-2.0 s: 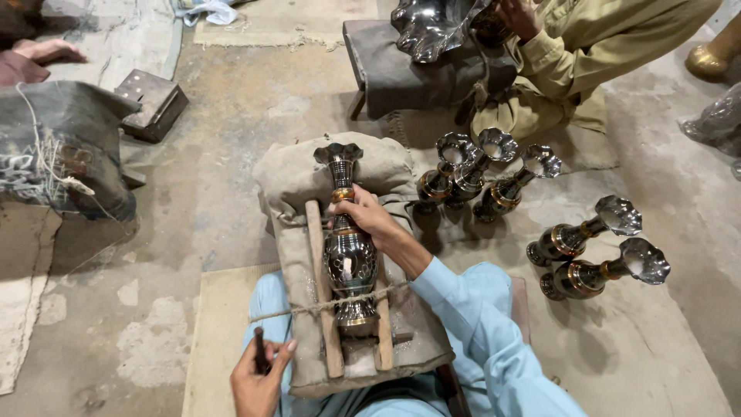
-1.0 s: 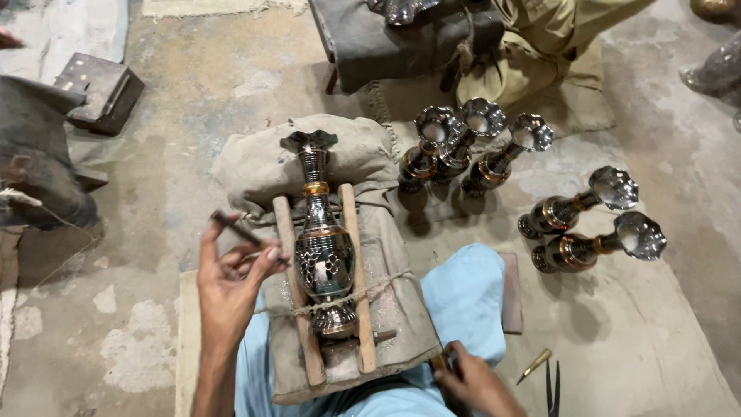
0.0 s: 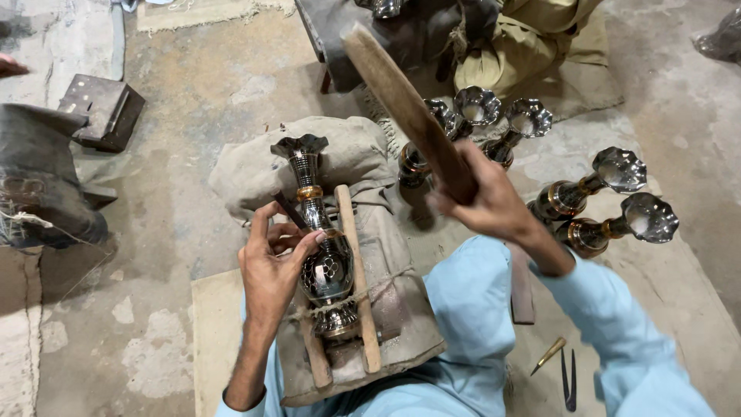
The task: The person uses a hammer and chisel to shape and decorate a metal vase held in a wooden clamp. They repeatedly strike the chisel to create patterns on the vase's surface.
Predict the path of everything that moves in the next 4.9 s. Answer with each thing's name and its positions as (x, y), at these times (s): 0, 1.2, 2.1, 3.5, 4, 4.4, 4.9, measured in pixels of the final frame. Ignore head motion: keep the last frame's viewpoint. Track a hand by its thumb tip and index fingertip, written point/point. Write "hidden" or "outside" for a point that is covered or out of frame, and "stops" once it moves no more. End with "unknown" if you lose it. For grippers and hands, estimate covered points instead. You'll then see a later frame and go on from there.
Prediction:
dark metal chisel: (295, 217) (305, 217) (330, 213) (324, 209) (326, 212) (306, 219) (285, 225)
flat wooden mallet stick: (411, 116) (318, 116) (374, 176) (412, 244) (400, 139) (346, 154) (314, 157)
left hand: (318, 233)/(286, 204) (321, 240)/(297, 204) (334, 241)/(323, 201) (327, 240)/(319, 197) (329, 240)/(322, 198) (323, 241)/(299, 207) (312, 243)/(281, 223)
right hand: (429, 205)/(432, 166) (398, 157)/(387, 134) (429, 199)/(411, 173) (444, 264)/(436, 229) (447, 197)/(427, 151) (414, 151)/(376, 125) (366, 146)/(313, 121)

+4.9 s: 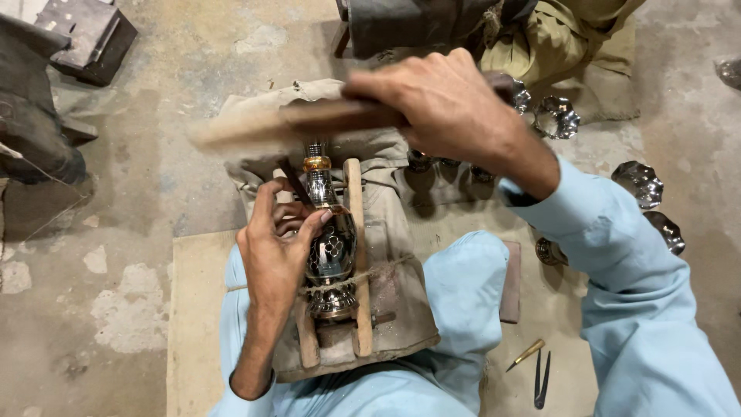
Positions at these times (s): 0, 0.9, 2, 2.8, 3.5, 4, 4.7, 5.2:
dark metal chisel: (296, 185) (348, 182) (372, 195) (365, 186) (348, 182) (337, 174) (303, 179) (304, 187)
flat wooden mallet stick: (342, 116) (392, 143) (458, 183) (443, 210) (431, 153) (397, 121) (302, 70) (276, 85)
left hand: (323, 210)/(292, 182) (347, 215)/(339, 171) (353, 226)/(371, 184) (349, 215)/(360, 173) (347, 214)/(342, 166) (346, 208)/(330, 164) (325, 204)/(296, 177) (325, 207)/(297, 179)
right hand: (400, 113)/(349, 74) (449, 173)/(427, 135) (471, 224)/(476, 193) (464, 248)/(461, 206) (475, 178)/(464, 129) (462, 126)/(418, 81) (403, 109)/(337, 56) (386, 106)/(333, 75)

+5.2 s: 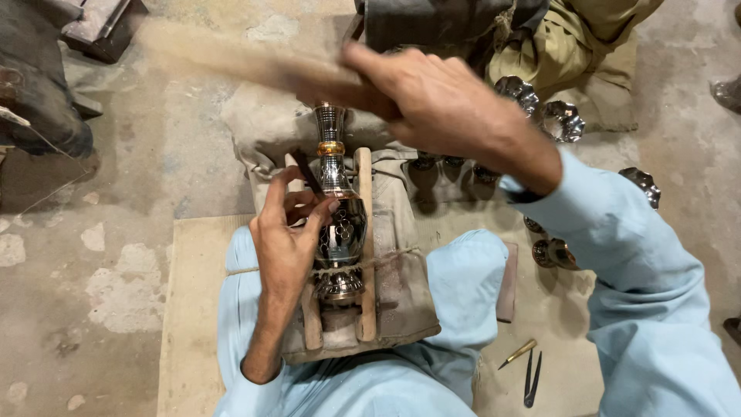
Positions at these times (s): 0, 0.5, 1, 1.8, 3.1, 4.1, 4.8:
dark metal chisel: (310, 177) (344, 178) (373, 185) (369, 185) (373, 177) (355, 174) (332, 169)
flat wooden mallet stick: (295, 73) (420, 120) (426, 167) (459, 216) (466, 149) (450, 78) (401, 82)
left hand: (330, 199)/(304, 169) (343, 209)/(334, 167) (357, 216)/(366, 175) (361, 216)/(381, 175) (359, 210)/(369, 166) (361, 201)/(355, 154) (348, 195)/(328, 161)
right hand: (401, 104)/(352, 68) (460, 149)/(429, 109) (471, 199)/(466, 166) (483, 254)/(483, 219) (484, 188)/(485, 137) (488, 143)/(467, 80) (456, 107)/(401, 54)

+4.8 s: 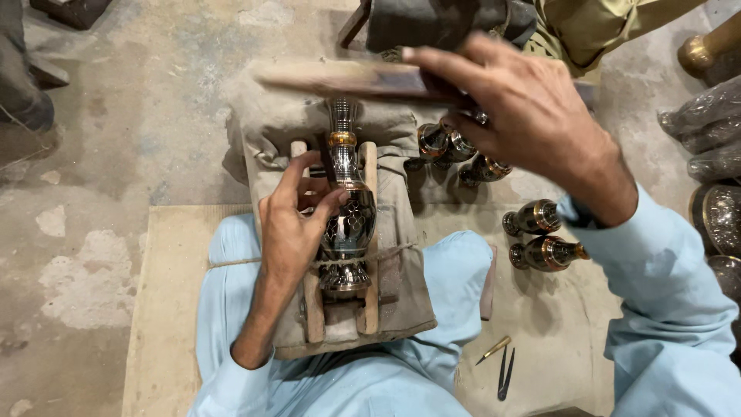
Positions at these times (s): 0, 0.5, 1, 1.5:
dark metal chisel: (328, 163) (307, 169) (300, 180) (323, 173)
flat wooden mallet stick: (411, 83) (398, 88) (376, 105) (407, 119)
left hand: (342, 191)/(324, 155) (336, 190)/(303, 164) (331, 192)/(296, 170) (346, 183)/(317, 150)
right hand: (459, 112)/(416, 56) (407, 83)/(358, 43) (373, 107)/(333, 63) (439, 118)/(400, 73)

